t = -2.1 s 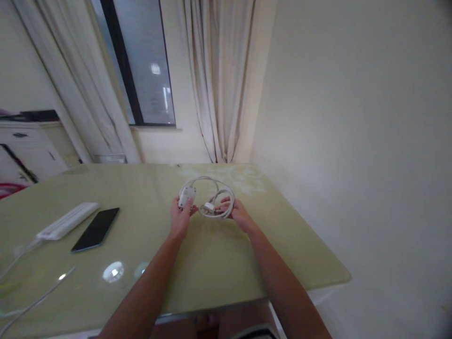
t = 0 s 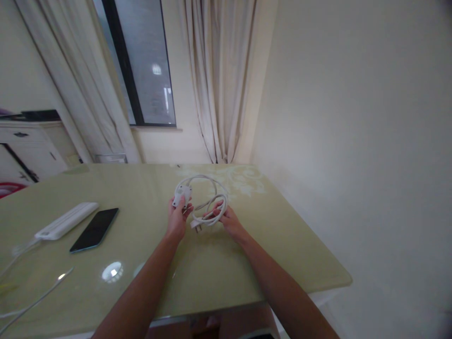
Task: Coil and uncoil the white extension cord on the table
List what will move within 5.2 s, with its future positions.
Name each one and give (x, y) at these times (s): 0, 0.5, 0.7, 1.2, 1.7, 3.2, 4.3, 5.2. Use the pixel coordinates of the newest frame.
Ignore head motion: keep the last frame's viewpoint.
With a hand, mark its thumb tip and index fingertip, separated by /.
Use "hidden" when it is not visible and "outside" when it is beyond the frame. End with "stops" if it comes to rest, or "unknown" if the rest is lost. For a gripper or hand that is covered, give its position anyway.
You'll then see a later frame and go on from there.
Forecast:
white extension cord with small socket block: (200, 201) (200, 197) (198, 198) (202, 198) (207, 200) (207, 200) (211, 205) (217, 205)
left hand: (185, 196)/(182, 197) (181, 197)/(176, 196) (181, 199)/(174, 198) (185, 200)/(179, 198) (192, 202)/(187, 199) (194, 202)/(188, 198) (184, 197)/(186, 198) (197, 204)/(194, 202)
right hand: (213, 210)/(215, 210) (219, 204)/(220, 205) (218, 203)/(220, 204) (221, 203)/(222, 204) (223, 201)/(223, 203) (219, 204)/(220, 204) (253, 193)/(251, 191) (252, 194)/(251, 191)

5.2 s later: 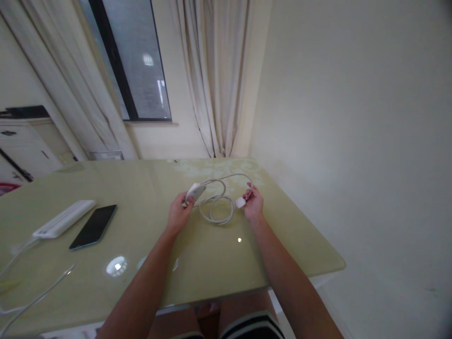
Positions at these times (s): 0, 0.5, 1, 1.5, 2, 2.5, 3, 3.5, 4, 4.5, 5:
white extension cord with small socket block: (215, 199) (211, 197) (210, 198) (221, 201) (221, 206) (205, 215) (199, 218) (191, 218) (206, 234) (210, 240) (203, 220)
left hand: (195, 199)/(192, 197) (187, 194)/(186, 190) (190, 200)/(189, 194) (221, 221)/(232, 215) (212, 209)/(211, 213) (191, 209)/(196, 200) (186, 196)/(188, 193) (181, 206)/(178, 197) (212, 214)/(213, 206) (214, 216)/(216, 209) (198, 199)/(197, 191)
right hand: (250, 187)/(249, 184) (240, 187)/(236, 184) (234, 190)/(229, 187) (244, 186)/(241, 182) (252, 185)/(254, 187) (232, 189)/(231, 190) (215, 208)/(215, 202) (224, 201)/(223, 193) (222, 194)/(219, 187) (253, 183)/(256, 179) (235, 188)/(235, 193)

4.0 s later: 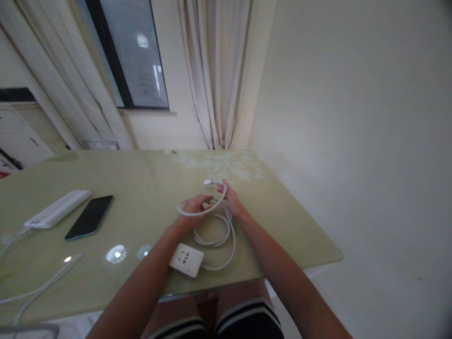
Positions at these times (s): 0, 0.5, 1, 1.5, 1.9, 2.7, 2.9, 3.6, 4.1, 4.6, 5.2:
white extension cord with small socket block: (206, 226) (210, 232) (203, 213) (201, 217) (200, 204) (207, 195) (204, 197) (192, 197) (187, 195) (179, 200) (177, 202)
left hand: (212, 207)/(213, 199) (214, 208)/(216, 201) (198, 191)/(197, 183) (195, 192)/(196, 186) (182, 186)/(181, 184) (193, 188)/(192, 185) (191, 190)/(191, 182) (176, 184)/(178, 180) (187, 187)/(189, 182) (205, 197)/(209, 191) (201, 196)/(212, 192)
right hand: (222, 187)/(219, 179) (254, 176)/(257, 173) (236, 180)/(236, 185) (239, 183)/(240, 185) (215, 198)/(215, 198) (236, 180)/(233, 178) (233, 183)/(229, 181) (209, 205)/(214, 183) (220, 190)/(219, 187) (211, 195)/(222, 189) (211, 198)/(218, 187)

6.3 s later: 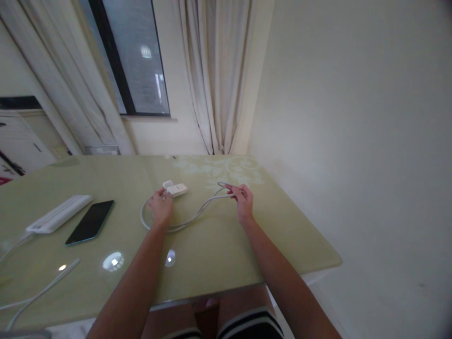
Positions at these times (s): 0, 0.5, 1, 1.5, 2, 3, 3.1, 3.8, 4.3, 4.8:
white extension cord with small socket block: (186, 205) (176, 208) (176, 207) (177, 210) (172, 214) (198, 207) (201, 207) (212, 207) (214, 211) (215, 209)
left hand: (167, 193)/(165, 190) (206, 198)/(209, 194) (186, 186)/(191, 190) (189, 191)/(187, 178) (192, 194)/(196, 190) (200, 197)/(201, 202) (201, 196)/(203, 200) (198, 195)/(200, 197) (188, 197)/(188, 198) (197, 190)/(201, 195)
right hand: (233, 186)/(235, 193) (221, 195)/(223, 183) (219, 195)/(222, 191) (219, 194)/(221, 205) (219, 198)/(220, 198) (238, 189)/(238, 183) (221, 200)/(217, 197) (228, 190)/(231, 197) (255, 183)/(252, 186) (206, 214)/(206, 212)

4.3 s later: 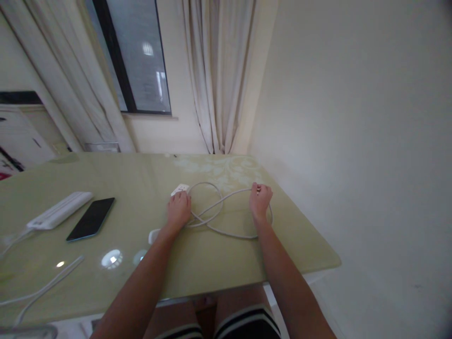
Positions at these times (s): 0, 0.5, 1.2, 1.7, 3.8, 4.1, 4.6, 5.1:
white extension cord with small socket block: (214, 210) (216, 209) (225, 210) (228, 213) (232, 175) (220, 185) (220, 194) (191, 191)
left hand: (189, 196)/(189, 197) (198, 189)/(202, 194) (191, 190)/(191, 197) (188, 193)/(187, 193) (100, 153)/(117, 139) (174, 192)/(169, 184) (203, 199)/(204, 191) (140, 191)/(145, 194)
right hand: (256, 184)/(252, 186) (206, 214)/(206, 211) (237, 186)/(237, 189) (268, 180)/(263, 183) (372, 25)/(337, 53) (244, 169)/(238, 171) (215, 202)/(210, 201) (228, 190)/(232, 198)

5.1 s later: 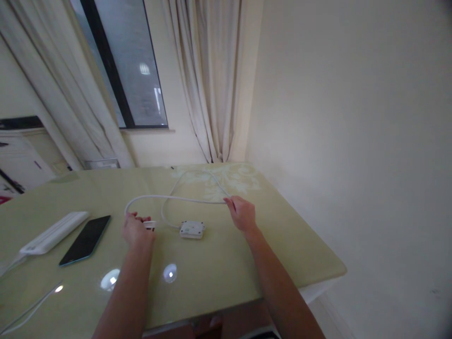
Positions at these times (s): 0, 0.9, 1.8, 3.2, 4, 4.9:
white extension cord with small socket block: (187, 202) (194, 212) (193, 212) (187, 220) (190, 221) (195, 212)
left hand: (136, 207)/(141, 209) (207, 223)/(212, 221) (196, 218)/(204, 221) (162, 225)/(164, 236) (176, 223)/(179, 237) (179, 203)/(187, 205)
right hand: (224, 200)/(229, 208) (209, 223)/(208, 216) (225, 199)/(221, 200) (214, 204)/(208, 208) (192, 228)/(191, 222) (217, 201)/(210, 203)

